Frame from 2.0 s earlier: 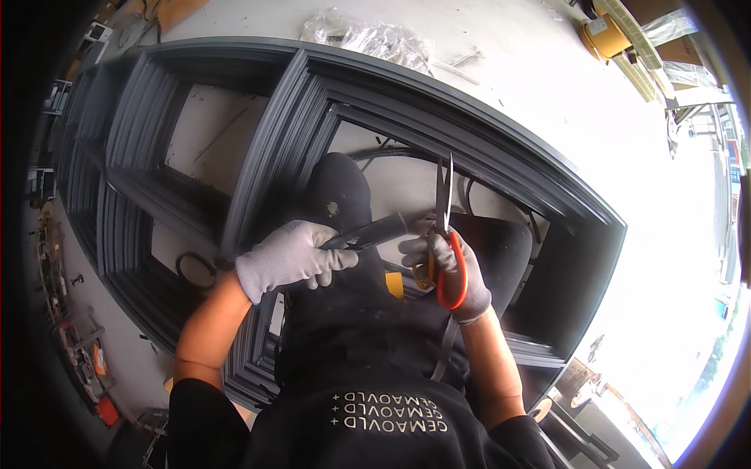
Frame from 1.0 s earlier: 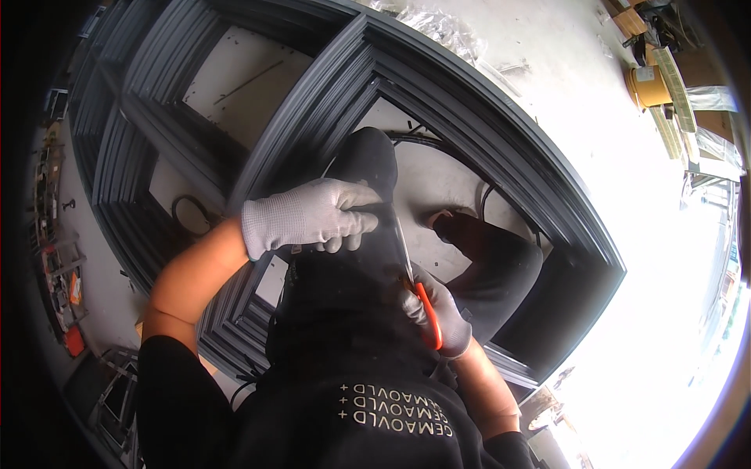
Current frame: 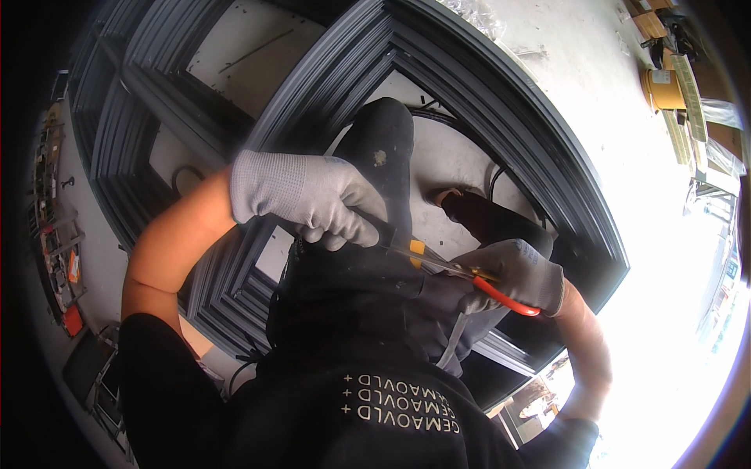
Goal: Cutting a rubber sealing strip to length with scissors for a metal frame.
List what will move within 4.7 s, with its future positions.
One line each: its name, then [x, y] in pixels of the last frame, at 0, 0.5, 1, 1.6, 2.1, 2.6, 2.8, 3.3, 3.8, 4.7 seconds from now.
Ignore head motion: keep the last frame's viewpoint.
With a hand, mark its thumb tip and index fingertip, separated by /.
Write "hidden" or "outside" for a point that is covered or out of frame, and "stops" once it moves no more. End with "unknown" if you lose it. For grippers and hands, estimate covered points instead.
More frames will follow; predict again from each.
orange-handled scissors: [466, 273] [469, 275] [439, 263] [440, 256] [440, 255] [442, 254] [443, 258] [445, 268] [478, 211] [477, 225]
black rubber sealing strip: [372, 223] [376, 203] [389, 169] [393, 167] [395, 164] [398, 163] [400, 164] [410, 171] [416, 201] [410, 224]
left hand: [364, 244]/[381, 228] [367, 237]/[386, 229] [400, 183]/[401, 165] [403, 179]/[407, 161] [407, 178]/[413, 161] [408, 176]/[414, 160] [409, 176]/[415, 167] [422, 185]/[413, 201] [431, 215]/[415, 227] [420, 228]/[412, 247]
right hand: [468, 296]/[456, 266] [460, 308]/[463, 275] [417, 283]/[422, 262] [413, 274]/[421, 250] [417, 269]/[422, 246] [417, 270]/[424, 245] [417, 275]/[425, 249] [436, 260]/[435, 260] [439, 226]/[455, 192] [464, 233]/[475, 214]

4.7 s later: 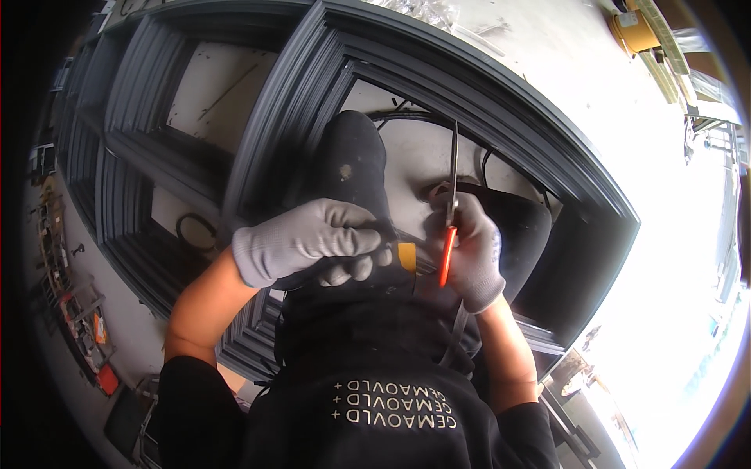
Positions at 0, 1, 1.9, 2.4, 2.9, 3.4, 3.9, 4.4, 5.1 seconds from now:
orange-handled scissors: [451, 217] [418, 267] [452, 234] [423, 224] [390, 217] [389, 214] [387, 205] [467, 281] [460, 279]
black rubber sealing strip: [370, 232] [357, 205] [368, 199] [377, 178] [379, 170] [378, 165] [326, 150] [337, 228] [336, 243]
left hand: [377, 234]/[378, 253] [370, 215]/[374, 213] [364, 218]/[377, 198] [390, 191]/[400, 181] [394, 159]/[409, 143] [387, 171]/[396, 160] [342, 143]/[356, 142] [346, 253]/[357, 246] [337, 254]/[350, 254]
right hand: [439, 228]/[445, 206] [396, 291]/[399, 266] [429, 245]/[424, 243] [393, 242]/[397, 213] [354, 236]/[365, 214] [353, 231]/[358, 214] [368, 235]/[368, 209] [463, 319]/[453, 269] [464, 322]/[452, 277]

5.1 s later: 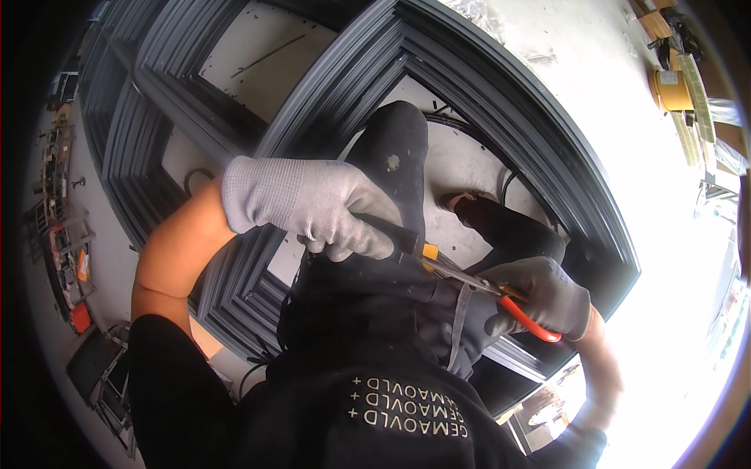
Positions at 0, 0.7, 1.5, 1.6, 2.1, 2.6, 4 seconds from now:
orange-handled scissors: [490, 288] [488, 286] [486, 279] [480, 286] [462, 264] [465, 261] [491, 210]
black rubber sealing strip: [385, 230] [390, 234] [394, 198] [397, 191] [406, 174] [413, 174] [430, 240]
left hand: [390, 241]/[393, 245] [383, 256]/[384, 257] [402, 214]/[405, 217] [404, 204]/[409, 209] [421, 185]/[422, 176] [425, 185]/[426, 186] [438, 251]/[429, 271]
right hand: [488, 330]/[482, 285] [482, 324]/[488, 279] [472, 303]/[477, 283] [464, 306]/[467, 285] [445, 283]/[451, 260] [451, 275]/[454, 260] [490, 216]/[498, 201]

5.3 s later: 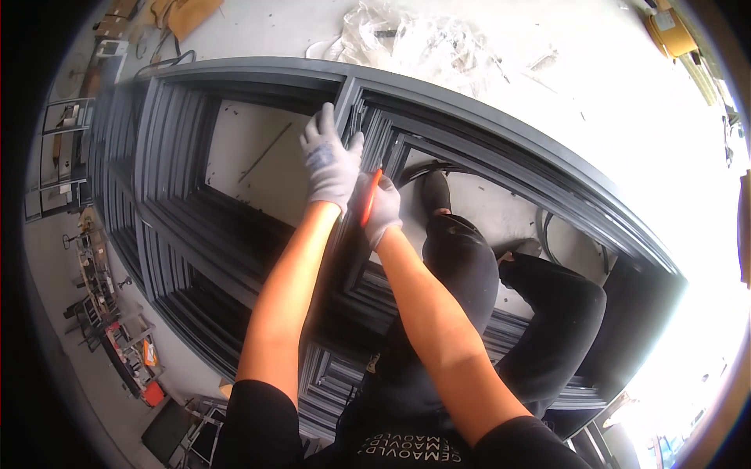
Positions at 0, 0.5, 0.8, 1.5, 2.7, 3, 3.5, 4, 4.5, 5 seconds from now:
orange-handled scissors: [372, 191] [357, 183] [355, 182] [359, 162] [353, 163] [354, 162] [356, 164] [343, 215] [350, 211] [357, 212]
black rubber sealing strip: [351, 176] [342, 189] [341, 191] [339, 192] [337, 194] [334, 195] [334, 199] [328, 232] [333, 255] [315, 246]
left hand: [357, 135]/[328, 106] [351, 125]/[319, 113] [351, 121]/[317, 115] [352, 113]/[323, 116] [355, 98]/[328, 101] [352, 109]/[325, 102] [358, 102]/[328, 99] [336, 179]/[303, 159] [314, 314]/[312, 307] [300, 301]/[291, 296]
right hand: [359, 175]/[365, 175] [345, 167]/[350, 167] [347, 166]/[353, 168] [347, 159]/[357, 158] [344, 160]/[355, 161] [343, 158]/[355, 161] [345, 159]/[357, 163] [333, 201]/[343, 207] [338, 189]/[336, 198] [348, 214]/[361, 205]

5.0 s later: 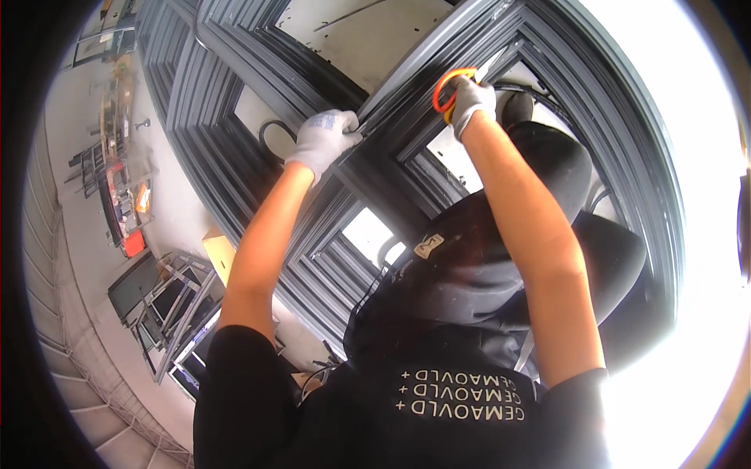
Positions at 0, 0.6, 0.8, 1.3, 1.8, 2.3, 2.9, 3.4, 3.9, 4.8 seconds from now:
orange-handled scissors: [460, 82] [490, 85] [484, 88] [488, 99] [475, 120] [517, 271] [529, 333] [528, 327] [526, 327] [544, 301]
black rubber sealing strip: [405, 90] [411, 89] [409, 88] [419, 79] [423, 77] [446, 119] [485, 131] [490, 136] [490, 137] [495, 151]
left hand: [360, 140]/[351, 133] [362, 139]/[351, 131] [362, 139]/[352, 129] [367, 134]/[358, 126] [382, 140]/[372, 140] [447, 193]/[468, 188] [518, 213]/[519, 188] [524, 218]/[524, 191] [523, 223]/[522, 200] [490, 238]/[493, 199]
right hand: [452, 78]/[465, 79] [491, 79]/[484, 79] [490, 79]/[479, 76] [486, 89]/[478, 89] [473, 109]/[459, 113] [511, 295]/[501, 277] [518, 362]/[510, 324] [505, 347]/[506, 326] [506, 340]/[506, 321] [549, 317]/[540, 294]

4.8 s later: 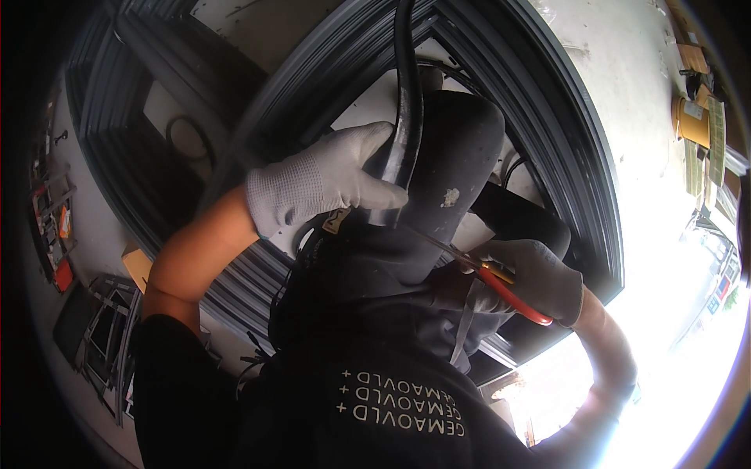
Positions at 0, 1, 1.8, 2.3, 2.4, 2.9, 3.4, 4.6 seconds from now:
orange-handled scissors: [475, 265] [476, 261] [472, 198] [516, 252] [513, 264] [495, 252] [516, 228] [571, 196]
black rubber sealing strip: [410, 111] [411, 105] [409, 98] [407, 102] [404, 103] [448, 86] [500, 83] [454, 55]
left hand: [409, 202]/[409, 163] [403, 191]/[417, 155] [415, 192]/[423, 161] [406, 193]/[416, 158] [405, 190]/[414, 159] [496, 148]/[495, 120] [552, 153]/[544, 126] [547, 136]/[552, 128]
right hand: [484, 281]/[469, 259] [469, 289]/[467, 268] [431, 225]/[446, 197] [494, 252]/[504, 235] [487, 267]/[499, 247] [472, 255]/[472, 234] [507, 227]/[503, 213] [561, 187]/[553, 172]

